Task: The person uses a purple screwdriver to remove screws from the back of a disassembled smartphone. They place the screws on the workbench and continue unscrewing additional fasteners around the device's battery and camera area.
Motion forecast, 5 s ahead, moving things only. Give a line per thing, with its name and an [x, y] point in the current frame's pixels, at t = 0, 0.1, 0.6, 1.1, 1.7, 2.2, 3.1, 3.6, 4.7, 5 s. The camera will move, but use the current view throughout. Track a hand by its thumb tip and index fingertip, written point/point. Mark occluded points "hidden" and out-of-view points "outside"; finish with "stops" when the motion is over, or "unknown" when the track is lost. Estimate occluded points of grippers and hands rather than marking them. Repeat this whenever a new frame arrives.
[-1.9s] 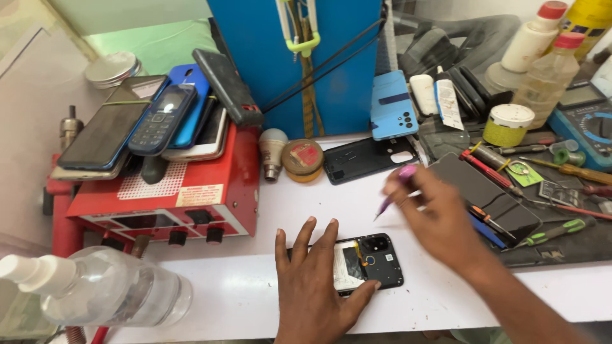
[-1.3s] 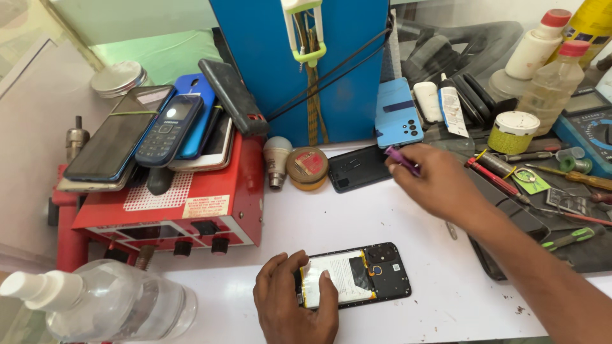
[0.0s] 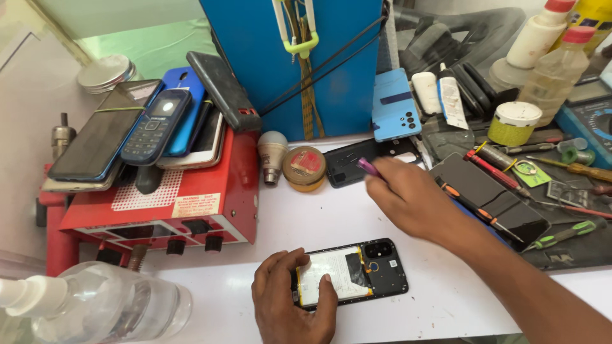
purple screwdriver: [372, 170] [390, 190] [398, 258] [405, 253] [446, 227] [447, 238] [432, 242] [415, 241] [410, 233] [399, 237]
left hand: [323, 284]/[302, 255] [323, 283]/[302, 255] [322, 285]/[302, 256] [322, 286]/[301, 258] [329, 287]/[308, 258] [347, 296]/[318, 251] [344, 296]/[317, 250] [341, 287]/[322, 253] [408, 255]/[402, 244] [395, 263]/[385, 254]
right hand: [373, 179]/[381, 186] [390, 201]/[402, 207] [400, 270]/[392, 252] [403, 266]/[394, 249] [455, 227]/[436, 224] [428, 248]/[427, 237] [412, 257]/[414, 245] [387, 244]/[408, 253] [405, 245]/[404, 232] [379, 239]/[406, 235]

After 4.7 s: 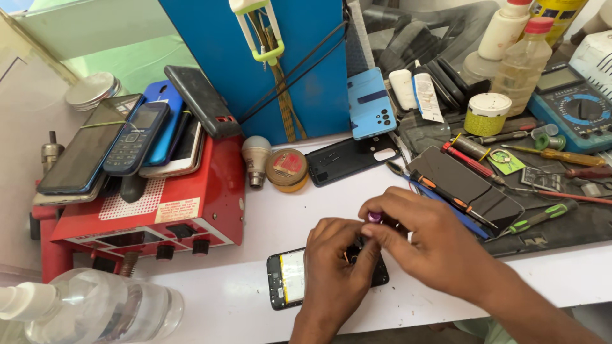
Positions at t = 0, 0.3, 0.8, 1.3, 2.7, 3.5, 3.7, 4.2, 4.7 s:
purple screwdriver: [373, 220] [369, 226] [372, 217] [374, 224] [376, 225] [289, 222] [243, 229] [238, 230] [248, 227]
opened smartphone with exposed battery: [327, 273] [327, 273] [327, 273] [327, 273] [327, 273] [327, 273] [327, 273] [319, 258] [319, 253]
left hand: [377, 242]/[371, 232] [368, 251]/[359, 243] [372, 256]/[365, 237] [374, 248]/[369, 237] [371, 259]/[370, 245] [317, 228]/[314, 215] [276, 234]/[273, 222] [269, 233]/[262, 224] [274, 230]/[267, 222]
right hand: [368, 231]/[368, 220] [350, 229]/[376, 224] [359, 228]/[378, 220] [367, 235]/[366, 227] [358, 234]/[383, 233] [380, 248]/[380, 231] [381, 256]/[376, 226] [363, 281]/[353, 222] [338, 154]/[327, 149]

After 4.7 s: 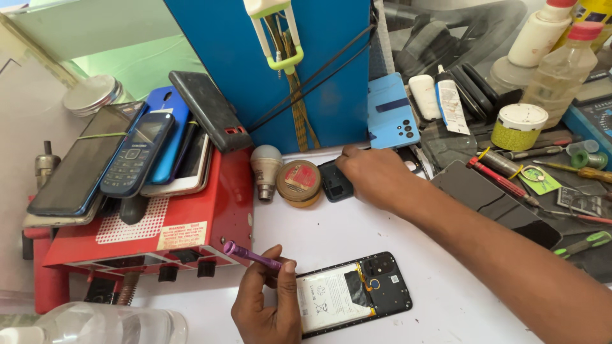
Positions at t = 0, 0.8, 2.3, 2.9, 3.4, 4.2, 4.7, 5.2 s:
purple screwdriver: [260, 259] [265, 261] [420, 256] hidden hidden hidden [425, 260] hidden
opened smartphone with exposed battery: [344, 295] [344, 295] [349, 296] [349, 302] [348, 300] [336, 321] [298, 316] [295, 298]
black phone back cover: [368, 174] [368, 174] [368, 174] [368, 174] [368, 174] [376, 187] [388, 221] [371, 235]
left hand: [290, 263]/[280, 252] [291, 271]/[277, 254] [350, 330]/[312, 248] outside/[320, 269] [354, 339]/[322, 279] [336, 325]/[311, 297] [289, 315]/[287, 305] [287, 293]/[291, 274]
right hand: [359, 173]/[346, 168] [399, 291]/[395, 276] [437, 277]/[445, 268] [367, 213]/[368, 196] [352, 186]/[349, 172] [361, 214]/[354, 210] [411, 225]/[399, 216] [402, 276]/[379, 239]

